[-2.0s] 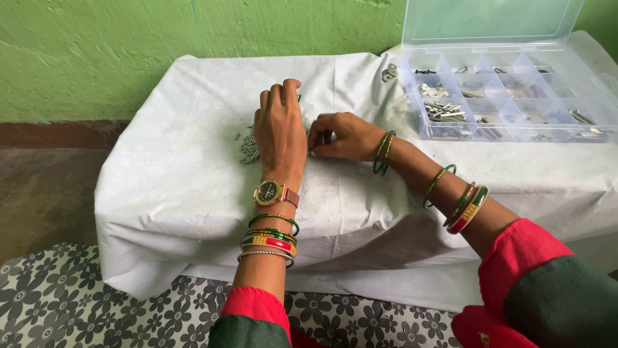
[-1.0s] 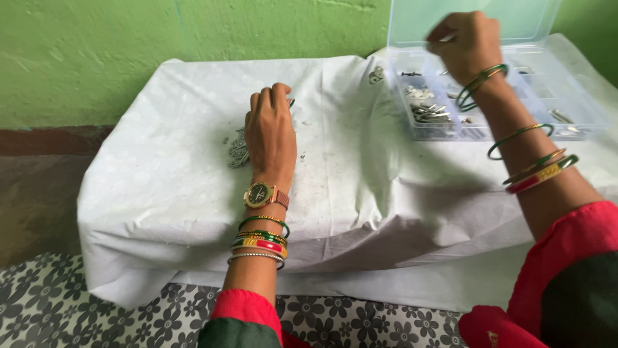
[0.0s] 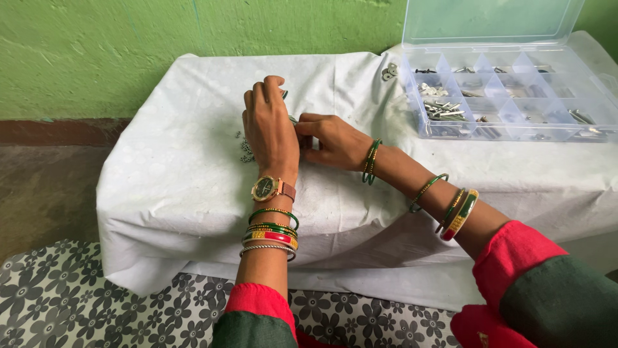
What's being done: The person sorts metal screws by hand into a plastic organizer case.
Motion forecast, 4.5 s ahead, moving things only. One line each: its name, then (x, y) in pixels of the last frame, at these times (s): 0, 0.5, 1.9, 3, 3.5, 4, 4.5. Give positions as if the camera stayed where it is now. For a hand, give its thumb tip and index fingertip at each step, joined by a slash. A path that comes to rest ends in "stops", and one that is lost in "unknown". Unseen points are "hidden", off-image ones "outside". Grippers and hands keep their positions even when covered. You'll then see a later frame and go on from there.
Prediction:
left hand: (282, 101)/(279, 82) (278, 99)/(278, 81) (279, 102)/(276, 84) (294, 99)/(284, 89) (297, 99)/(286, 91) (279, 104)/(279, 94) (280, 105)/(279, 97)
right hand: (305, 154)/(296, 141) (312, 131)/(308, 123) (310, 155)/(295, 144) (495, 75)/(493, 71) (347, 102)/(342, 99) (314, 117)/(309, 109) (312, 136)/(303, 131)

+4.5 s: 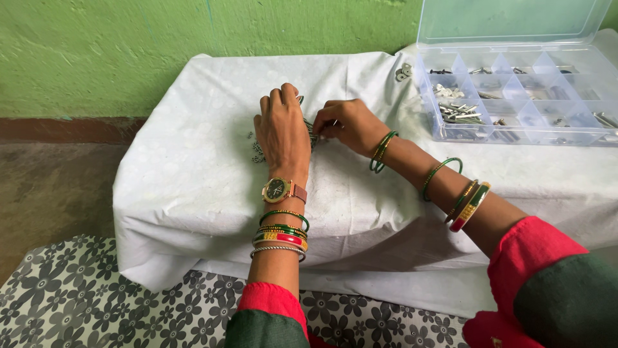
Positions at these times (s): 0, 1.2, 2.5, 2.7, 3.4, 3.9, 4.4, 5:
thin silver screw: hidden hidden (321, 115) (322, 112) (326, 98) (447, 100) hidden hidden
left hand: (294, 104)/(293, 97) (301, 99)/(296, 101) (317, 95)/(316, 88) (337, 101)/(328, 89) (318, 110)/(322, 111) (318, 94)/(313, 88) (307, 94)/(304, 86) (310, 96)/(307, 90)
right hand: (325, 135)/(316, 130) (464, 65)/(455, 57) (332, 120)/(330, 112) (338, 110)/(339, 102) (332, 96)/(328, 86) (459, 89)/(450, 80) (339, 120)/(334, 114) (346, 103)/(345, 102)

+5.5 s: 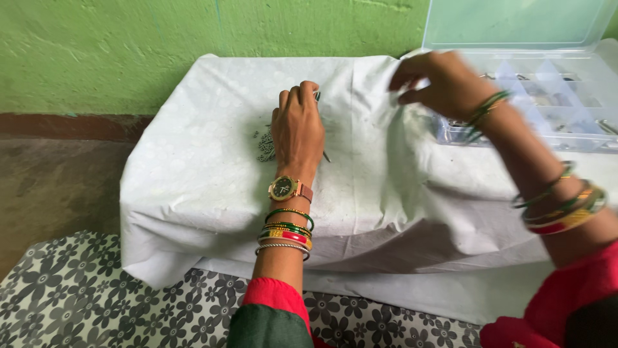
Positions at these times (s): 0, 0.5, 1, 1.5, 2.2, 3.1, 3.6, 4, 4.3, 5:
long metal screw: (326, 157) (329, 148) (449, 98) hidden hidden hidden hidden hidden hidden hidden
silver flat-head screw: hidden hidden hidden (320, 136) (329, 101) hidden hidden hidden hidden hidden
right hand: (399, 100)/(391, 87) (335, 150)/(342, 146) (455, 93)/(446, 86) (326, 134)/(316, 125) (343, 105)/(341, 102) (372, 103)/(362, 95) (332, 140)/(318, 133) (333, 134)/(331, 131) (345, 132)/(342, 124) (396, 94)/(389, 86)

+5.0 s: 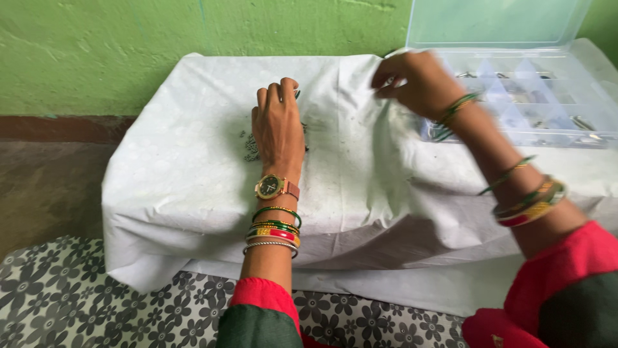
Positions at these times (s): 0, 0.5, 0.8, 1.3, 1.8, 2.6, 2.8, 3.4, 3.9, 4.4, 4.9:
right hand: (381, 92)/(374, 84) (315, 138)/(302, 130) (317, 134)/(312, 126) (321, 139)/(321, 131) (329, 108)/(325, 103) (389, 74)/(378, 66) (319, 125)/(314, 118) (311, 136)/(304, 129) (320, 132)/(308, 125) (329, 127)/(319, 125) (317, 136)/(307, 132)

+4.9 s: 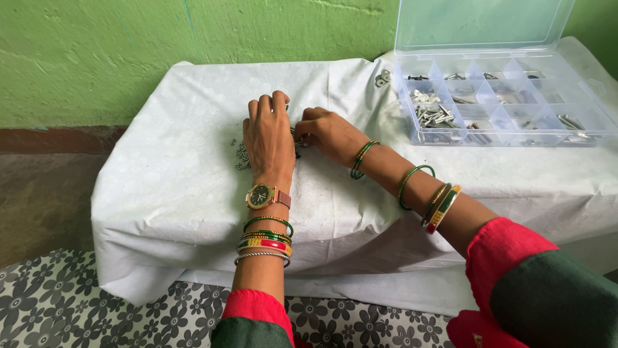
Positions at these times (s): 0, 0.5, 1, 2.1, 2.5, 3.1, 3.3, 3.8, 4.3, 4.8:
long metal screw: hidden (306, 141) (309, 145) (326, 117) (331, 124) (329, 102) (390, 67) hidden hidden hidden
thin dark screw: hidden hidden hidden hidden hidden (302, 112) (305, 111) (320, 109) (396, 69) hidden
left hand: (283, 116)/(284, 101) (279, 118)/(284, 102) (280, 117)/(283, 103) (297, 147)/(301, 142) (301, 129)/(303, 125) (291, 116)/(297, 110) (294, 115)/(300, 107) (308, 115)/(307, 110) (317, 118)/(307, 114) (310, 113)/(304, 112)
right hand: (307, 141)/(297, 137) (320, 138)/(308, 133) (324, 140)/(316, 136) (347, 107)/(338, 104) (335, 110)/(331, 107) (331, 101)/(331, 95) (395, 66)/(390, 59) (328, 112)/(324, 105) (410, 61)/(408, 55) (455, 40)/(450, 35)

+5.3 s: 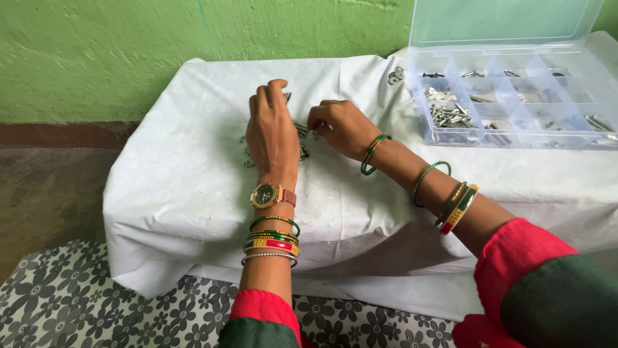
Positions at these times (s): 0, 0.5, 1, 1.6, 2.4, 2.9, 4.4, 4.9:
left hand: (281, 103)/(281, 85) (286, 107)/(291, 88) (293, 107)/(292, 94) (288, 117)/(287, 94) (288, 114)/(288, 96) (288, 116)/(290, 97) (290, 117)/(295, 101) (282, 116)/(281, 108)
right hand: (320, 127)/(312, 125) (328, 110)/(328, 107) (551, 100)/(536, 97) (314, 140)/(298, 135) (318, 145)/(311, 142) (319, 144)/(316, 140) (316, 128)/(315, 123) (312, 149)/(293, 134)

